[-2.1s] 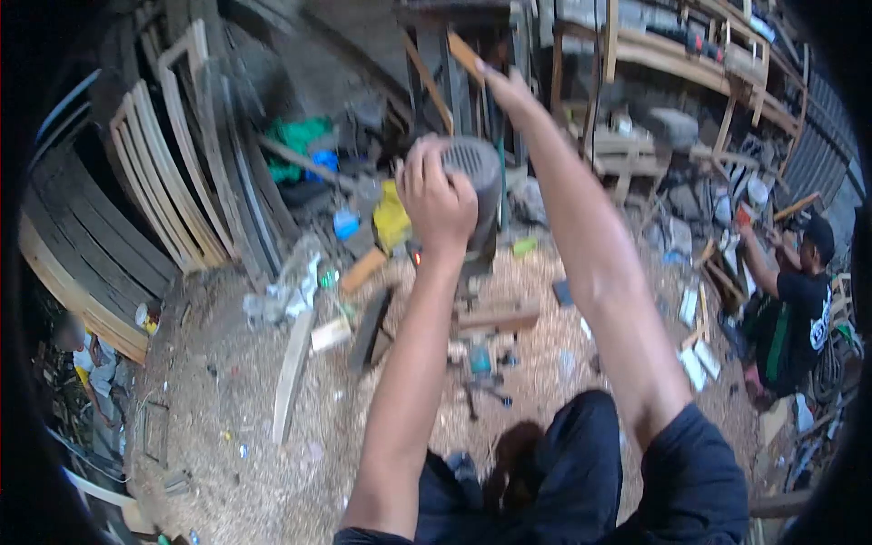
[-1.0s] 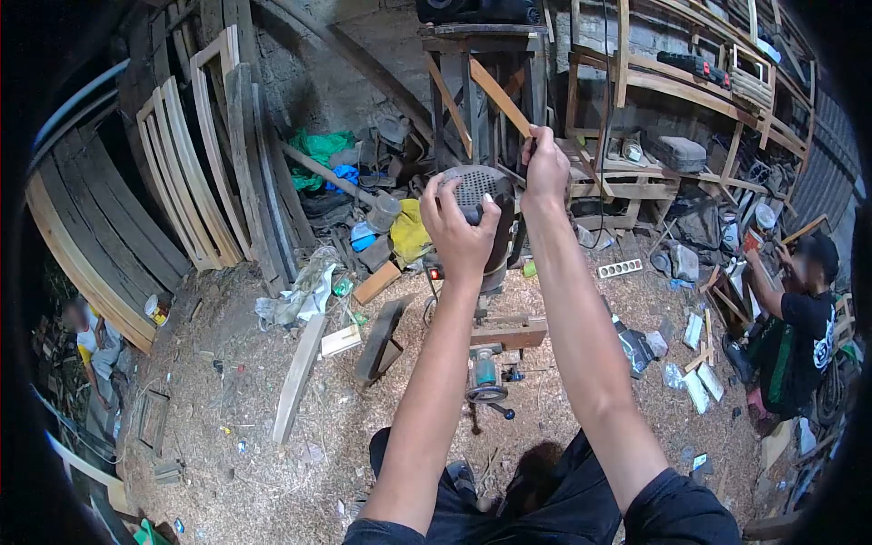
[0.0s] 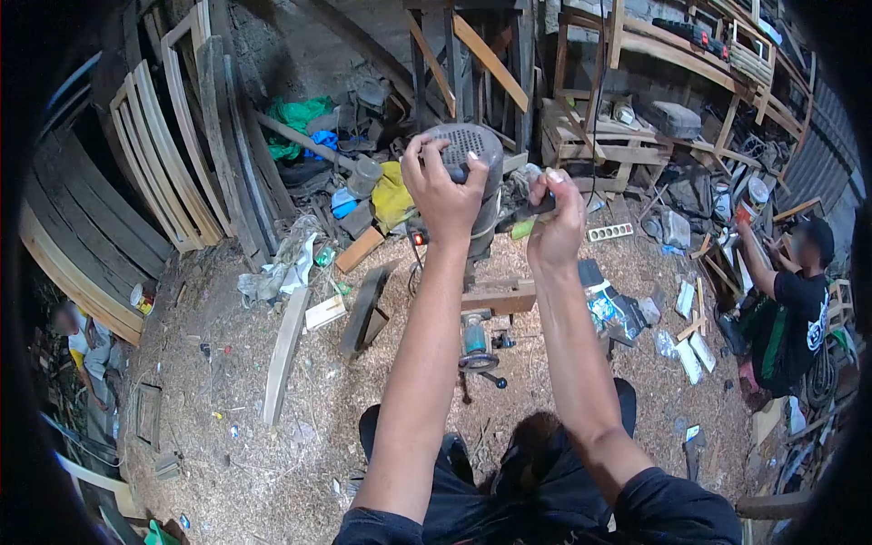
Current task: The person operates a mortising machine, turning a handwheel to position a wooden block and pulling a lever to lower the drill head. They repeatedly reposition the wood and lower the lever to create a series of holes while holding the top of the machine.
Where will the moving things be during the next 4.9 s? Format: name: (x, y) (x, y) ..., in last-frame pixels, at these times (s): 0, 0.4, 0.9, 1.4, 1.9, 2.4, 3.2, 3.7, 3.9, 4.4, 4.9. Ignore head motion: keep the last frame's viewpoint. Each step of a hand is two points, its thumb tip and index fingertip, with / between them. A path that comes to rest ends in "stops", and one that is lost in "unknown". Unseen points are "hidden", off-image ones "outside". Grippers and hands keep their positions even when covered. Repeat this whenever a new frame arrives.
green feed lever with black grip: (537, 207) (535, 242) (532, 258) (533, 241) (515, 131) (506, 85) (502, 106) stops
left hand: (471, 158)/(445, 145) (469, 163)/(447, 150) (469, 168)/(448, 155) (471, 163)/(444, 149) (468, 162)/(428, 134) (445, 142)/(420, 124) (410, 224)/(396, 200) (466, 374)/(459, 352) (467, 378)/(458, 351) (468, 381)/(461, 351) (472, 383)/(462, 352)
right hand: (554, 178)/(540, 188) (556, 247)/(548, 252) (557, 284)/(546, 281) (567, 252)/(544, 261) (507, 73)/(514, 77) (497, 75)/(510, 76) (521, 138)/(526, 133) (495, 385)/(511, 356) (493, 385)/(502, 352) (500, 382)/(498, 355) (504, 382)/(501, 360)

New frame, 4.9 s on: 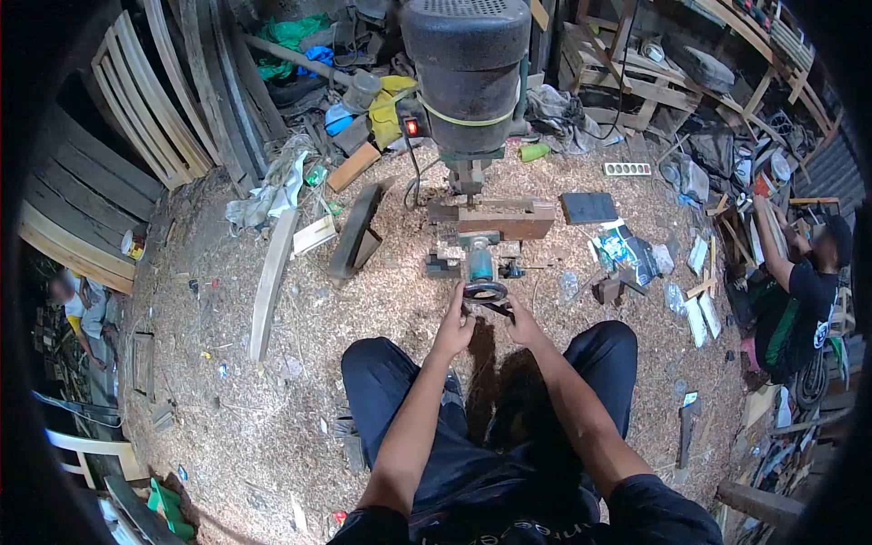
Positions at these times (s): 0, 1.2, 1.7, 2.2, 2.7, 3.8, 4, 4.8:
green feed lever with black grip: (525, 68) (525, 68) (525, 68) outside (539, 18) (550, 36) (554, 47) (563, 114)
grey mortiser motor head: (466, 65) (466, 65) (475, 54) (484, 62) (484, 64) (487, 65) (490, 66) (489, 74)
left hand: (471, 317)/(462, 281) (464, 309)/(456, 281) (445, 1)/outside outside (456, 0)/outside (458, 5)/outside (458, 8)/(461, 1) (457, 16)/(462, 9)
right hand: (507, 318)/(505, 293) (503, 319)/(510, 315) (551, 6)/outside outside outside outside outside (608, 46)/(587, 70)

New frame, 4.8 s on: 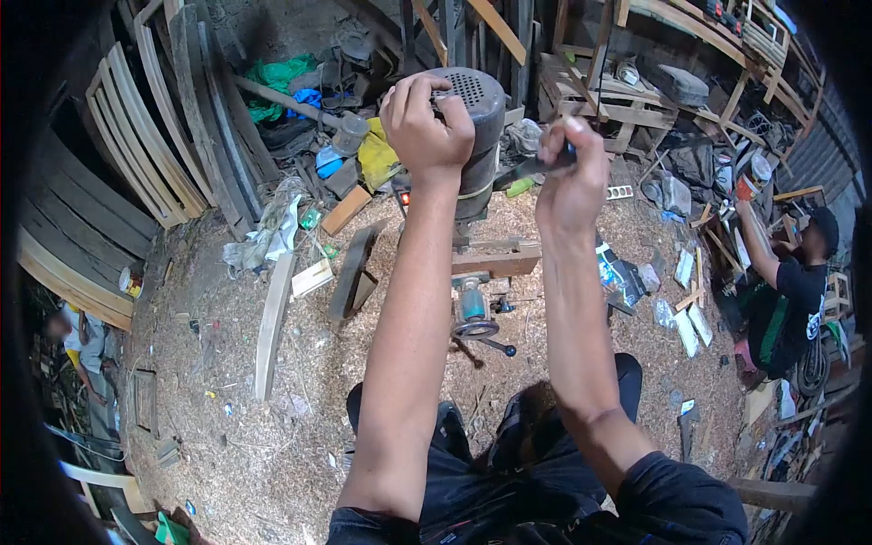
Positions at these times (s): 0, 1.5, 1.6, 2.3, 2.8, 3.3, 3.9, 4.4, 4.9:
green feed lever with black grip: (541, 163) (547, 199) (546, 208) (546, 224) (524, 87) (501, 38) (492, 36) (503, 123) (503, 123)
grey mortiser motor head: (471, 129) (456, 131) (457, 133) (459, 129) (455, 122) (449, 123) stops
left hand: (440, 94)/(444, 85) (499, 142)/(381, 111) (498, 145)/(381, 112) (497, 146)/(388, 111) (479, 127)/(386, 80) (448, 103)/(397, 67) (444, 99)/(395, 66) (457, 329)/(448, 310) (470, 344)/(449, 322)
right hand: (575, 122)/(556, 146) (521, 219)/(536, 225) (525, 228)/(536, 236) (525, 241)/(537, 251) (523, 27)/(531, 30) (496, 23)/(509, 26) (492, 22)/(500, 29) (517, 302)/(530, 289) (504, 349)/(513, 351)

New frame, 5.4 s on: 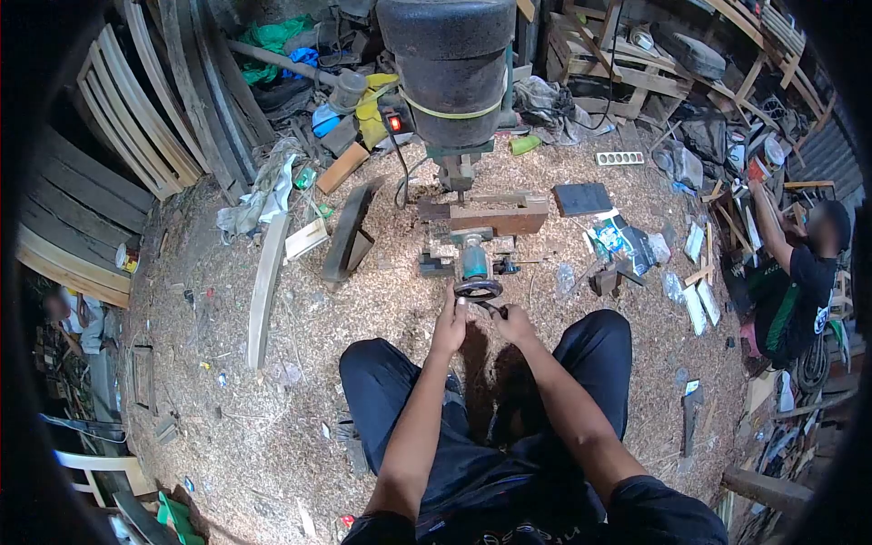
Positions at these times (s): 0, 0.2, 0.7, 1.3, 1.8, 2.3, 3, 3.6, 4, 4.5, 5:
green feed lever with black grip: (510, 68) (510, 68) (510, 68) (510, 68) (510, 68) outside (528, 28) (555, 177) (558, 163) (556, 183) (558, 176)
grey mortiser motor head: (450, 61) (450, 61) (450, 61) (450, 61) (450, 61) (469, 51) (472, 61) (469, 75) stops
left hand: (464, 301)/(452, 284) (458, 298)/(449, 282) (454, 296)/(452, 282) (437, 294)/(446, 285) (418, 241)/(419, 226) outside outside (453, 27)/(454, 23) (454, 25)/(447, 12) (464, 27)/(467, 10) (454, 23)/(457, 10)
right hand: (492, 312)/(502, 316) (492, 313)/(503, 315) (486, 311)/(500, 316) (480, 317)/(484, 317) (500, 269)/(516, 269) outside outside (621, 119)/(589, 197) (528, 189)/(549, 193) (559, 193)/(558, 208) (602, 188)/(594, 242)

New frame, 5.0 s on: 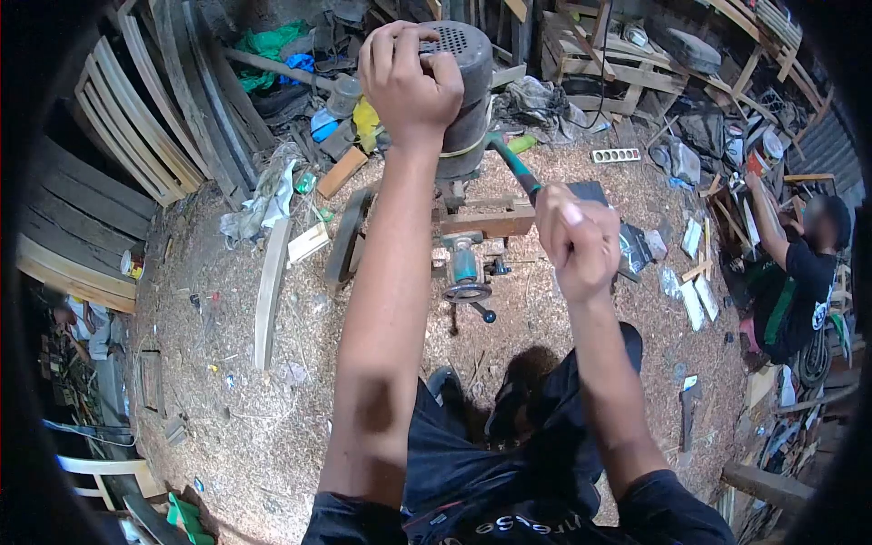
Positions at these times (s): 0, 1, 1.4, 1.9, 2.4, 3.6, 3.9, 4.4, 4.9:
green feed lever with black grip: (534, 191) (516, 37) outside (509, 7) outside outside outside outside (533, 86)
grey mortiser motor head: (456, 89) (451, 77) (446, 72) (436, 73) (436, 73) (436, 73) (436, 73) (451, 68) (454, 81)
left hand: (432, 46)/(434, 33) (425, 25)/(421, 15) (423, 21)/(423, 9) (425, 21)/(421, 12) (431, 258)/(424, 246) (403, 272)/(427, 278) (360, 179)/(365, 172) (422, 16)/outside (422, 37)/(423, 25)
right hand: (567, 208)/(564, 256) outside outside (510, 23)/(526, 3) (499, 286)/(523, 269) (454, 326)/(476, 320) (514, 180)/(528, 188) outside (568, 1)/(522, 31)

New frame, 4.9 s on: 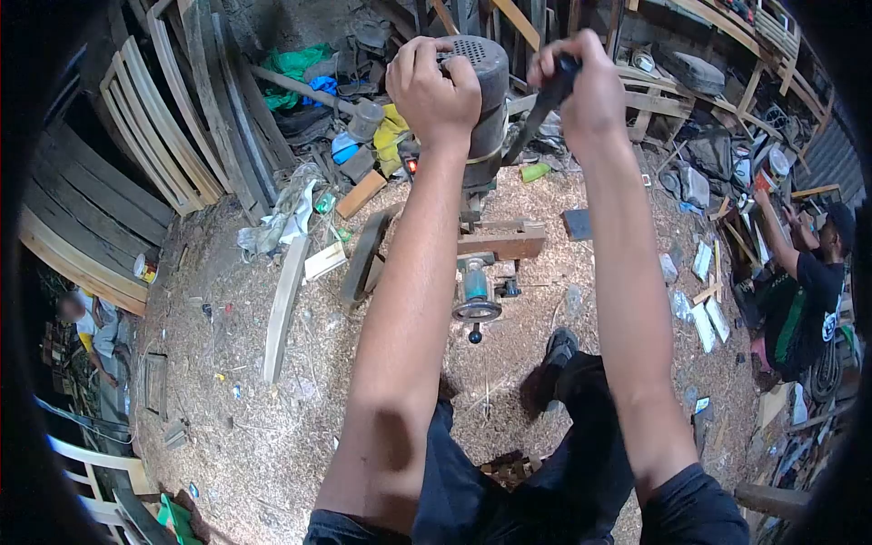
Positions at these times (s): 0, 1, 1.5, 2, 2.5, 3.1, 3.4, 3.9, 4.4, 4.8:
green feed lever with black grip: (545, 102) (548, 205) (545, 219) (549, 201) (517, 62) (512, 45) (513, 109) (509, 56) stops
grey mortiser motor head: (474, 102) (465, 102) (467, 111) (465, 107) (466, 97) (457, 92) stops
left hand: (448, 58)/(448, 47) (471, 113)/(431, 70) (478, 122)/(442, 79) (474, 114)/(437, 76) (474, 98)/(434, 55) (475, 94)/(437, 48) (471, 88)/(433, 39) (425, 143)/(394, 112) (452, 315)/(456, 315) (441, 277)/(440, 271)
right hand: (573, 25)/(535, 54) (545, 218)/(547, 222) (542, 238)/(540, 229) (537, 158)/(533, 178) outside outside outside (525, 49)/(534, 36) (489, 328)/(500, 287) (470, 261)/(480, 245)

